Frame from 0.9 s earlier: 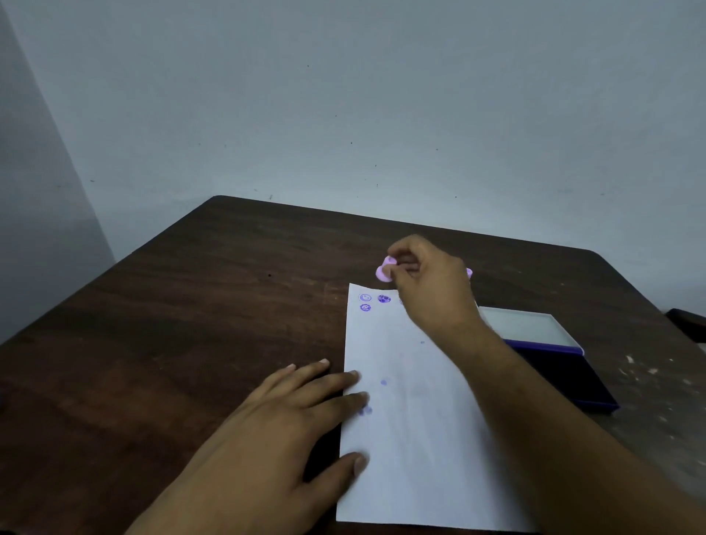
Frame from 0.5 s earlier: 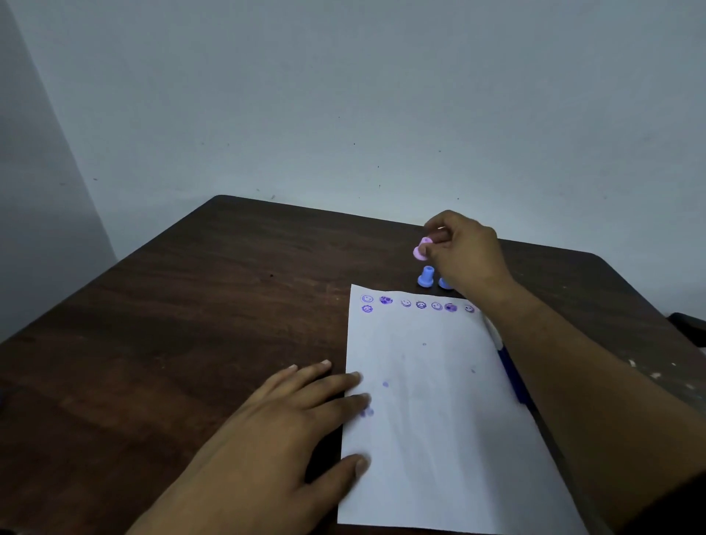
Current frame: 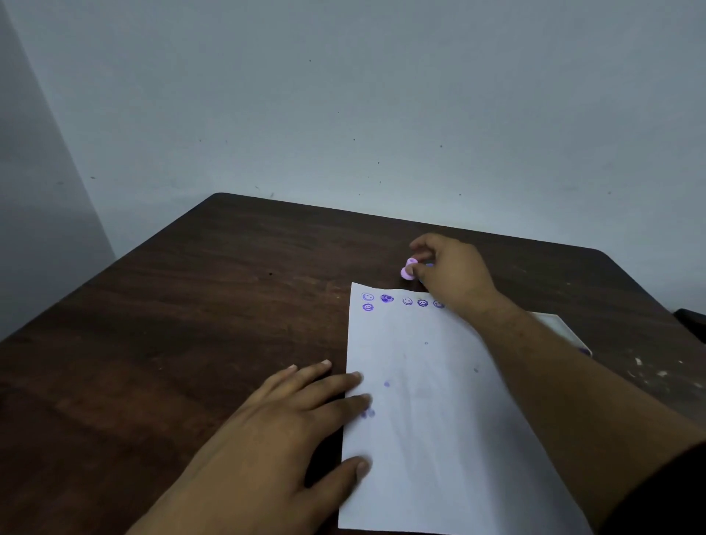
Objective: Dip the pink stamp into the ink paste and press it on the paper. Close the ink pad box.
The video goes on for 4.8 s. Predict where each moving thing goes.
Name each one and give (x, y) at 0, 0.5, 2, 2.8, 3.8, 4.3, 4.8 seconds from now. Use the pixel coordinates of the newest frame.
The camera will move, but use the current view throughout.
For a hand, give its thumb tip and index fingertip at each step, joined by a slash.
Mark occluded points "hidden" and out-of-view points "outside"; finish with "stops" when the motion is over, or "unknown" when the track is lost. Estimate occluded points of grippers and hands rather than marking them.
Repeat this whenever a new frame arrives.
small pink stamp: (409, 269) (410, 272) (447, 280) stops
purple ink pad box with white lid: (563, 334) (563, 334) (563, 334) (568, 363) (596, 397) (598, 399) (614, 406)
left hand: (372, 473)/(387, 394) (371, 474)/(385, 395) (381, 482)/(398, 406) (381, 481)/(398, 405) (383, 484)/(398, 406) (383, 483)/(394, 407) (380, 449)/(393, 401)
right hand: (415, 268)/(411, 249) (412, 270)/(407, 253) (584, 343)/(588, 342) (590, 345)/(591, 342) (622, 397)/(612, 384) (621, 393)/(613, 383) (588, 380)/(579, 356)

